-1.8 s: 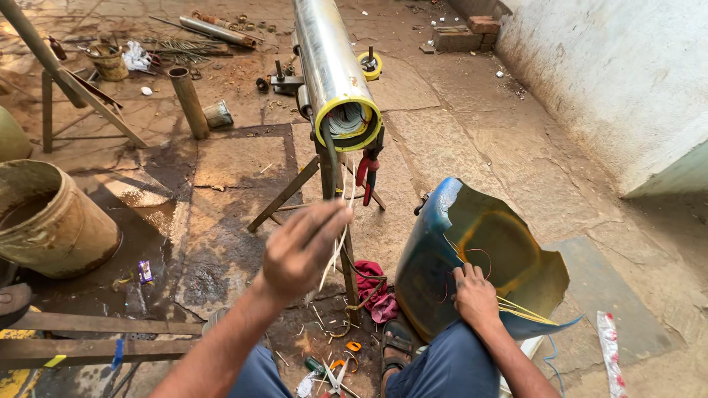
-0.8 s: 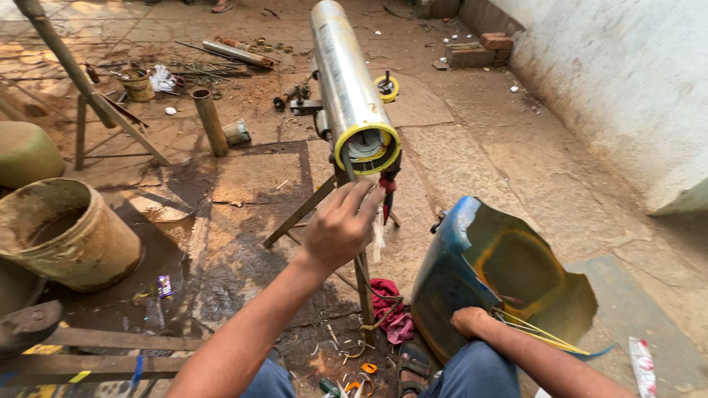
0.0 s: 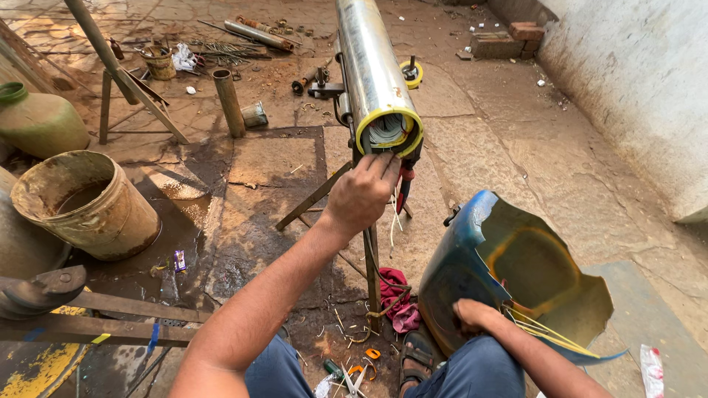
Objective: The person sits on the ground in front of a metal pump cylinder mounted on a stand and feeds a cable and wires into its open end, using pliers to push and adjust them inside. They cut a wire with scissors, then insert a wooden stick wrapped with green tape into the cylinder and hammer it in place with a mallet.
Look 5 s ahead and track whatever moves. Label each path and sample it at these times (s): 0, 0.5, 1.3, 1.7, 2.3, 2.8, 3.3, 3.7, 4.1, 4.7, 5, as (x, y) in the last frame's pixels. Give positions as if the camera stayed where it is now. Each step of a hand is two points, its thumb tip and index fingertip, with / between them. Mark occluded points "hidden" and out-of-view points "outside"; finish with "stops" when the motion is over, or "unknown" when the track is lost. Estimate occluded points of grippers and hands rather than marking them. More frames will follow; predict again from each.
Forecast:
looped white wire: (395, 212) (387, 218) (378, 214) (373, 214) (389, 202) (370, 245) (330, 266) (327, 256) (342, 231) (368, 236) (397, 230)
thin reddish copper wire: hidden (475, 213) (409, 136) (411, 133) hidden hidden hidden (392, 142) (424, 158) (419, 189) (415, 209)
left hand: (384, 172)/(393, 154) (383, 179)/(390, 159) (384, 184)/(393, 163) (390, 185)/(395, 164) (391, 161)/(402, 183) (382, 187)/(387, 212) (341, 249)/(351, 274) (333, 243)/(340, 239) (337, 223)/(349, 223) (358, 232)/(365, 234) (386, 204)/(391, 216)
right hand: (457, 341)/(454, 336) (479, 202)/(475, 191) (415, 148)/(418, 137) (412, 143)/(419, 135) (403, 154)/(416, 147) (401, 155)/(392, 141) (391, 160)/(381, 155) (389, 164)/(389, 161) (449, 172)/(438, 170) (419, 195)/(417, 196) (432, 221)/(431, 221)

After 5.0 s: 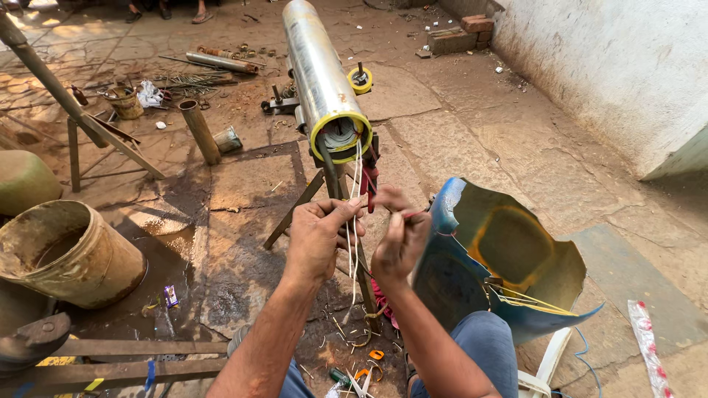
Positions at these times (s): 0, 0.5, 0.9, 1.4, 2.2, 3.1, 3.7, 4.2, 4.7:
looped white wire: (354, 221) (357, 225) (360, 213) (363, 199) stops
thin reddish copper wire: (382, 202) (381, 199) (380, 197) (380, 194) (386, 131) (358, 130) (362, 139) (355, 138) (353, 142)
left hand: (353, 203)/(360, 213) (352, 203)/(355, 221) (350, 185)/(355, 202) (356, 169)/(361, 182) (327, 195)/(341, 203) (339, 204)/(353, 211) stops
right hand: (399, 211)/(399, 211) (396, 193)/(387, 181) (346, 227)/(341, 203) (395, 185)/(396, 179) (392, 153)/(396, 140) (362, 148)/(361, 140) (372, 152)/(369, 145) (361, 141)/(370, 138) (361, 141)/(377, 144)

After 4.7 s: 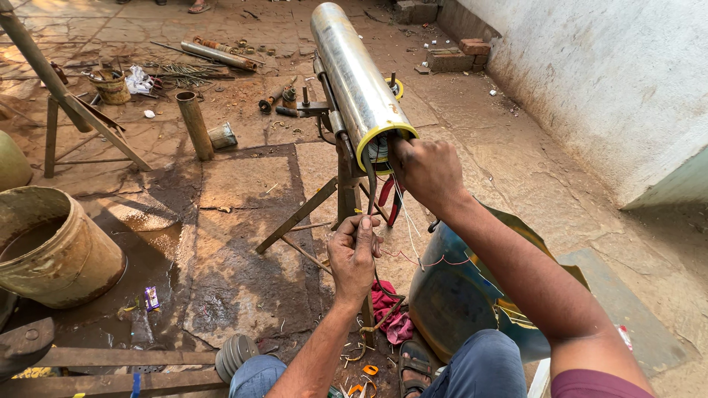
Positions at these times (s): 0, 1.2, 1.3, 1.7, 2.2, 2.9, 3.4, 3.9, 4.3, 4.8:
looped white wire: (408, 221) (386, 254) (383, 260) (361, 256) (365, 253) (394, 340) stops
thin reddish copper wire: (384, 155) hidden hidden hidden hidden (388, 182) (386, 204) (376, 227) (372, 153) (370, 185)
left hand: (367, 221)/(379, 226) (387, 218)/(388, 246) (388, 239)/(387, 268) (364, 248)/(368, 279) (376, 260)/(379, 287) (396, 212)/(410, 211) (415, 252)/(408, 270) (409, 302)/(400, 318) (359, 197)/(366, 218) (400, 226)/(388, 231)
right hand: (391, 154)/(406, 158) (396, 171)/(393, 162) (394, 174)/(384, 166) (395, 175)/(374, 172) (379, 178)/(385, 170) (395, 172)/(390, 157) (385, 160)/(383, 148) (382, 160)/(377, 154) (399, 185)/(393, 175) (369, 158)/(375, 157)

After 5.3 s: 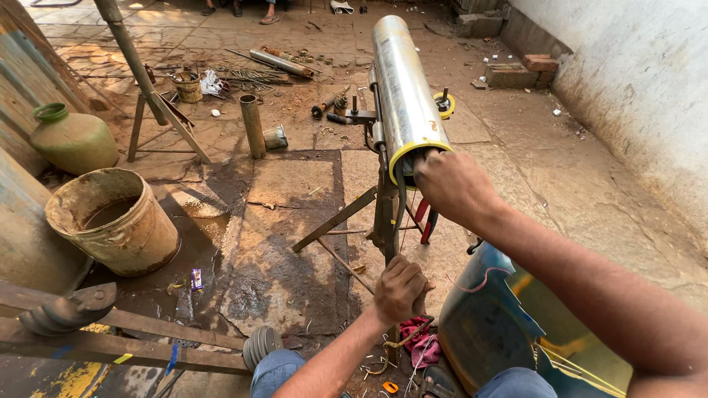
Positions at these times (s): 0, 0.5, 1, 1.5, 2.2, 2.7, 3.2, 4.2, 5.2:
red-handled pliers: (427, 217) (427, 217) (430, 204) (487, 246) (576, 293) (444, 256) (419, 225) (414, 213) (410, 210)
thin reddish copper wire: (405, 227) (417, 171) (414, 165) (414, 165) (414, 165) (409, 164) (405, 164) hidden hidden
black power cable: (402, 201) (402, 201) (402, 201) (402, 201) (419, 246) (418, 226) (425, 217) stops
left hand: (432, 281)/(419, 288) (428, 315)/(419, 319) (388, 299)/(386, 310) (403, 303)/(409, 292) (403, 180)/(399, 167) (387, 169)/(383, 168) (383, 160)/(386, 151) (395, 175)/(401, 164) (390, 177)/(399, 159)
right hand: (429, 178)/(435, 175) (453, 261)/(454, 257) (427, 228)/(437, 221) (452, 249)/(474, 236) (516, 299)/(541, 272) (457, 309)/(422, 268) (444, 273)/(398, 232) (422, 259)/(416, 236) (419, 259)/(405, 234)

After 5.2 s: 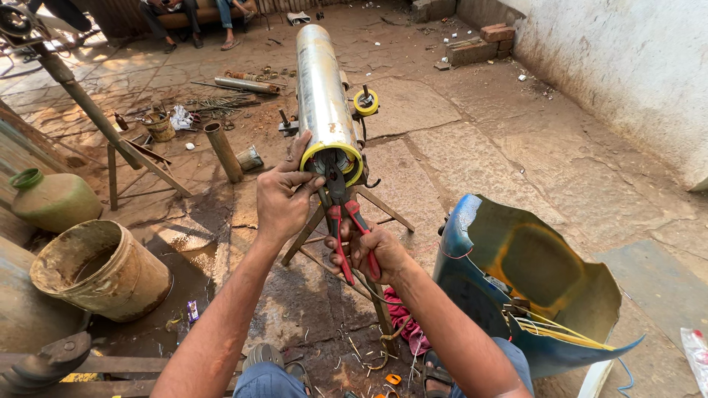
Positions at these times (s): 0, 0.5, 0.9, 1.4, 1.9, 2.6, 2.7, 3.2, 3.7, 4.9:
red-handled pliers: (342, 210) (348, 208) (349, 206) (350, 226) (351, 222) (344, 207) (344, 205) (343, 204) (343, 205) (350, 210)
left hand: (320, 182)/(322, 165) (322, 178)/(322, 160) (305, 181)/(310, 187) (331, 170)/(328, 165) (330, 175)/(330, 170) (333, 170)/(328, 167) (332, 170)/(327, 169) (330, 172)/(325, 172) (332, 170)/(327, 173) (338, 173)/(334, 172)
right hand: (363, 254)/(346, 233) (367, 249)/(357, 233) (371, 248)/(352, 229) (381, 272)/(341, 241) (381, 266)/(338, 231) (370, 247)/(329, 218) (369, 247)/(330, 218) (360, 247)/(350, 226) (359, 250)/(353, 227) (369, 251)/(335, 223)

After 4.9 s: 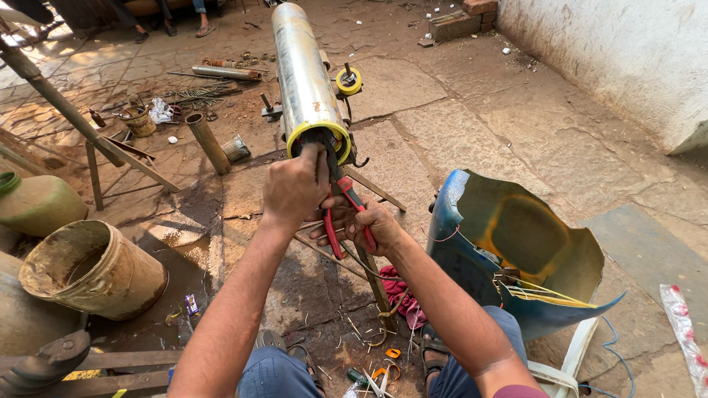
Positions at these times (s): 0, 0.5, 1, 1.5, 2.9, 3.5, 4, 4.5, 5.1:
red-handled pliers: (340, 190) (336, 190) (336, 190) (334, 188) (364, 176) (347, 194) stops
black power cable: hidden hidden hidden (323, 209) (325, 195) (325, 195) (326, 194) (332, 215) (341, 228)
steel pump cylinder with yellow rim: (304, 73) (304, 73) (304, 73) (304, 73) (304, 73) (304, 73) (317, 124) (314, 118) (313, 120)
left hand: (325, 153)/(321, 153) (316, 154)/(311, 151) (313, 155)/(310, 154) (309, 161)/(304, 156) (372, 271)/(364, 276) (355, 255)/(330, 233) (337, 239)/(346, 247) (327, 148)/(280, 113) (333, 149)/(286, 122)
right hand: (361, 228)/(326, 204) (367, 230)/(322, 203) (360, 230)/(345, 210) (350, 224)/(339, 212) (370, 210)/(361, 197) (379, 216)/(394, 194) (329, 145)/(359, 125) (339, 157)/(341, 125) (339, 153)/(338, 128)

